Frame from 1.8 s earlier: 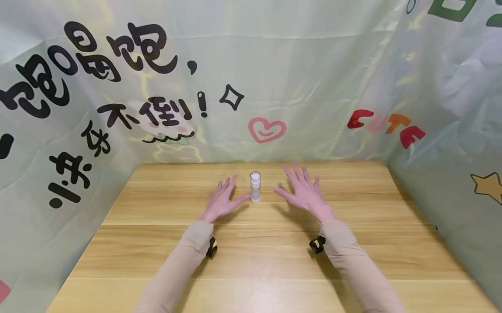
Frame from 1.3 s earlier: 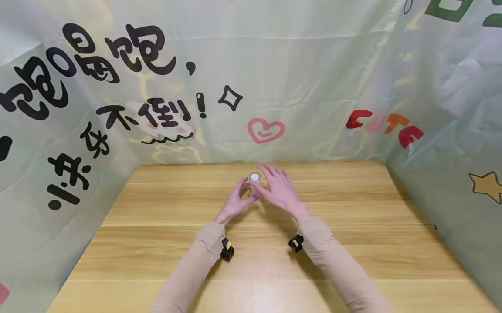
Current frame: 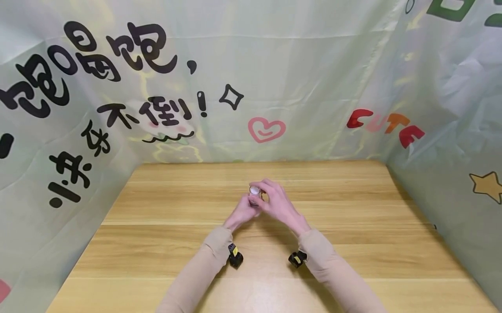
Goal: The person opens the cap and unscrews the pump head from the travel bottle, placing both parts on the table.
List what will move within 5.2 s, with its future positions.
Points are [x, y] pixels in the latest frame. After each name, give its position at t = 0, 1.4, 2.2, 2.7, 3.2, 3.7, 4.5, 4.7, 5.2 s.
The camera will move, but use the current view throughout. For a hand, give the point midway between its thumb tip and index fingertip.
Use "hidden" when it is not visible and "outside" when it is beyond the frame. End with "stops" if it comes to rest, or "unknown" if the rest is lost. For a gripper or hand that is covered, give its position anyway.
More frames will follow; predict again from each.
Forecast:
clear plastic cap: [255, 191] [259, 185] [293, 180] [308, 189] [320, 195] [324, 200] stops
right hand: [254, 193] [258, 187] [291, 179] [308, 187] [320, 194] [324, 198] [325, 201] [325, 201] [323, 195]

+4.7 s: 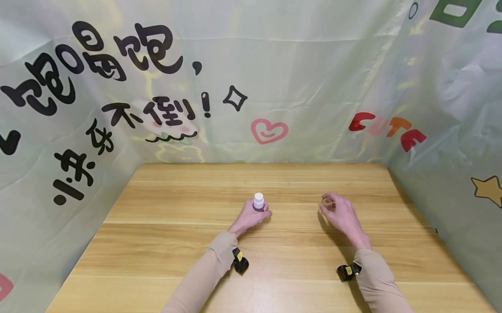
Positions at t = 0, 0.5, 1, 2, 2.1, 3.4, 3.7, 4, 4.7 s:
right hand: [327, 203] [325, 197] [293, 195] [260, 199] stops

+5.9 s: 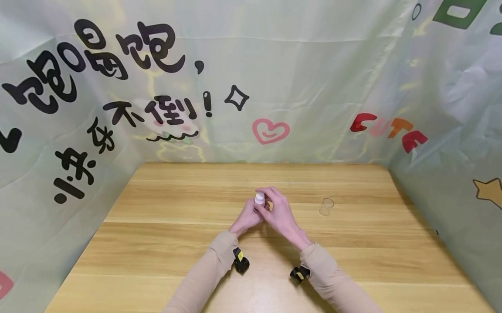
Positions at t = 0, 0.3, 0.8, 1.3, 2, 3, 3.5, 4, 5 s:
white pump head: [260, 199] [260, 199] [259, 199] [260, 200] [260, 199] [260, 198] [260, 199] [259, 199] [288, 187]
right hand: [259, 201] [259, 200] [260, 201] [259, 201] [260, 201] [259, 201] [257, 202] [259, 199] [288, 187]

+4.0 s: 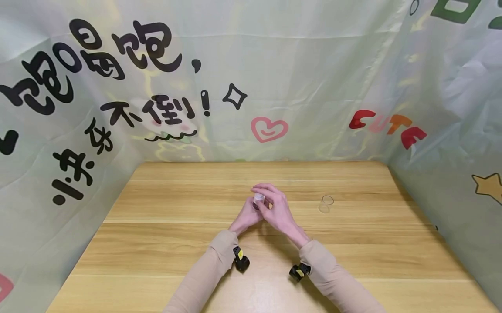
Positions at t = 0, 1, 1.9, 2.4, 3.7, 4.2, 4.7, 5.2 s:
white pump head: [259, 197] [287, 185] [297, 197] [296, 199] [295, 202] [290, 209] stops
right hand: [258, 197] [287, 185] [300, 203] [298, 201] [297, 201] [295, 194] [297, 197] [297, 199]

